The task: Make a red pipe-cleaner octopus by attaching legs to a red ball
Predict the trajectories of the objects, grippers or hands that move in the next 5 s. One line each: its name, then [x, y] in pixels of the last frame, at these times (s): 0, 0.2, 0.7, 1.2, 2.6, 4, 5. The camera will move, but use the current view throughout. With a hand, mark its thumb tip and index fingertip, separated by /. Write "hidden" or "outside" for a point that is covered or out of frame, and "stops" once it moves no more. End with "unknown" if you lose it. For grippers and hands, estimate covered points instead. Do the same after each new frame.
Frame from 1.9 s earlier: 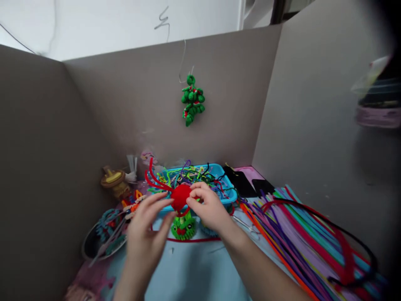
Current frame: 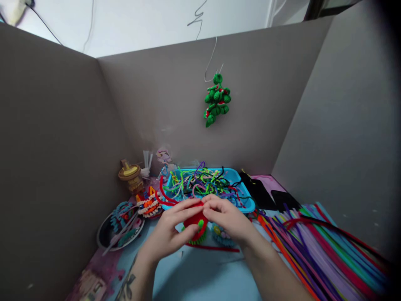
red pipe-cleaner octopus body: [195, 217] [195, 212] [193, 202] [193, 199] [194, 199] [195, 200] [195, 202]
left hand: [194, 224]/[205, 209] [191, 218]/[199, 203] [190, 212]/[196, 196] [189, 208]/[191, 193] [193, 212]/[197, 198] [190, 210]/[194, 198] [191, 217]/[196, 206]
right hand: [202, 210]/[206, 221] [206, 200]/[204, 203] [205, 201]/[199, 200] [205, 201]/[200, 197] [200, 205]/[200, 210] [193, 208]/[194, 210] [206, 195]/[208, 201]

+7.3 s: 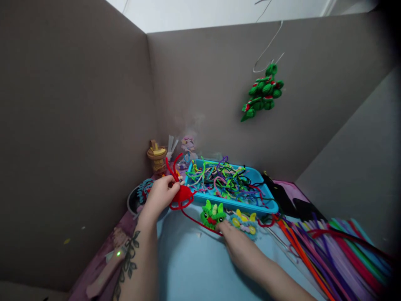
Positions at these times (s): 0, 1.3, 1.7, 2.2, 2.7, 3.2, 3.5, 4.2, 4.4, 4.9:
red pipe-cleaner octopus body: [182, 196] [216, 202] [212, 187] [212, 194] [220, 202] [226, 209] [229, 214] [224, 206] [225, 211] [237, 218]
single red pipe cleaner: [202, 225] [221, 189] [237, 181] [266, 190] [245, 205] [245, 202] [252, 201] [323, 194] [288, 189] [246, 195]
left hand: [180, 183]/[176, 190] [211, 185]/[211, 185] [205, 176]/[204, 176] [208, 179]/[205, 184] [216, 185]/[215, 191] [228, 211]/[235, 195] [223, 197]/[228, 197] [217, 191]/[217, 188] [217, 193]/[224, 190] [233, 197]/[234, 195]
right hand: [229, 239]/[216, 235] [223, 203]/[216, 195] [240, 186]/[235, 187] [261, 184]/[255, 173] [237, 203]/[230, 206] [239, 201]/[234, 203] [239, 198]/[235, 191] [327, 181]/[316, 183] [283, 183]/[276, 178] [247, 196]/[244, 201]

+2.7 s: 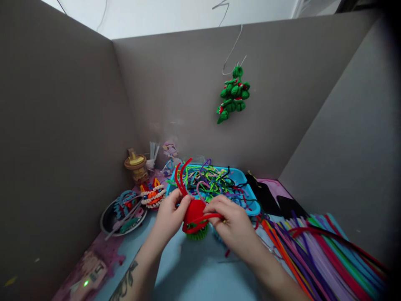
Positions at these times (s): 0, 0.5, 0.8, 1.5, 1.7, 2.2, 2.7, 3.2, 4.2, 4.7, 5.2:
red pipe-cleaner octopus body: [195, 214] [201, 221] [203, 227] [200, 217] [199, 224] [207, 233] [207, 238] [208, 240] [209, 247] [207, 254] [209, 257]
single red pipe cleaner: [217, 217] [219, 212] [224, 211] [287, 200] [256, 196] [215, 207] [213, 209] [214, 210] [245, 265] [245, 268] [249, 270]
left hand: [190, 196]/[191, 201] [203, 224]/[209, 205] [197, 209]/[203, 208] [192, 202]/[194, 198] [191, 205]/[198, 200] [204, 209]/[205, 206] [205, 210]/[204, 213] [211, 210]/[207, 212] [211, 212]/[209, 219] [211, 212]/[205, 223] [214, 218]/[209, 226]
right hand: [211, 214]/[203, 218] [214, 211]/[208, 214] [213, 207]/[210, 200] [290, 185]/[282, 187] [252, 189]/[247, 183] [217, 207]/[214, 213] [213, 211]/[213, 216] [217, 212]/[208, 214] [220, 216]/[210, 218] [218, 225]/[209, 224] [221, 226]/[212, 221]

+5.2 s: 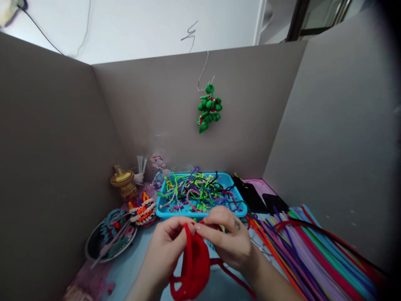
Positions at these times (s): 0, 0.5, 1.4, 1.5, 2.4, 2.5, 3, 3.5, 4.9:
red pipe-cleaner octopus body: [194, 266] [194, 266] [193, 273] [193, 272] [194, 271] [193, 270] [194, 264] [194, 258] [187, 219]
single red pipe cleaner: [227, 271] [222, 272] [217, 266] [216, 262] [207, 245] [210, 252] hidden hidden [200, 221]
left hand: [197, 226]/[195, 235] [196, 231]/[195, 236] [194, 237]/[187, 224] [192, 236]/[187, 225] [186, 239]/[189, 219] [185, 238]/[186, 218] [181, 236]/[189, 225] [184, 234]/[188, 220] [177, 217]/[179, 195]
right hand: [205, 233]/[195, 229] [210, 234]/[189, 230] [205, 235]/[196, 235] [206, 232]/[197, 236] [207, 229]/[199, 232] [207, 230]/[200, 236] [205, 231]/[197, 238] [205, 229]/[196, 234] [203, 222]/[201, 226]

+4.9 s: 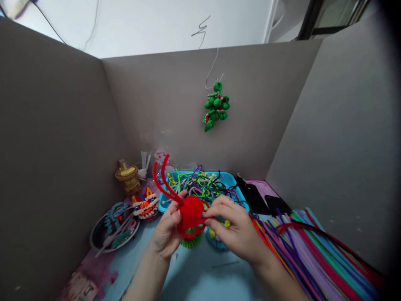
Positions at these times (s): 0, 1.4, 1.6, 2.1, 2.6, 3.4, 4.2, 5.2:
red pipe-cleaner octopus body: [191, 215] [189, 200] [191, 201] [190, 200] [191, 202] [169, 195] [187, 200] [186, 199]
single red pipe cleaner: [204, 217] [207, 208] hidden hidden hidden [203, 193] [218, 185] [219, 184]
left hand: [182, 213]/[183, 192] [190, 207]/[189, 205] [193, 208]/[191, 206] [192, 207]/[192, 204] [197, 208]/[191, 200] [164, 202]/[162, 200] [182, 208]/[181, 204] [181, 207]/[179, 204]
right hand: [207, 219]/[205, 222] [203, 209]/[199, 206] [201, 211]/[196, 211] [203, 209]/[202, 214] [202, 209]/[202, 214] [225, 193]/[222, 195] [217, 193]/[219, 193] [219, 191]/[223, 191]

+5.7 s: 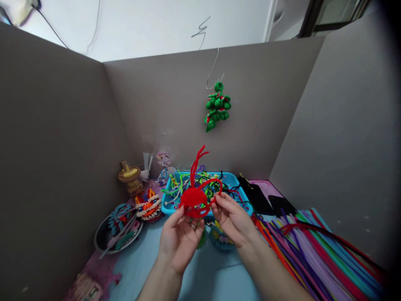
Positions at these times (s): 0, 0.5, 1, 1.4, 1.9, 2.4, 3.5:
single red pipe cleaner: [217, 183] [202, 206] [194, 211] [191, 213] [177, 216] [185, 213] [185, 190]
left hand: [185, 208]/[187, 204] [187, 212]/[186, 204] [189, 209]/[184, 201] [189, 204]/[187, 199] [185, 207]/[183, 193] [192, 207]/[188, 201] [194, 208]/[192, 207]
right hand: [215, 198]/[220, 196] [204, 208]/[205, 206] [206, 205]/[206, 211] [211, 207]/[209, 211] [206, 207]/[205, 212] [210, 209]/[206, 211] [207, 211]/[203, 215]

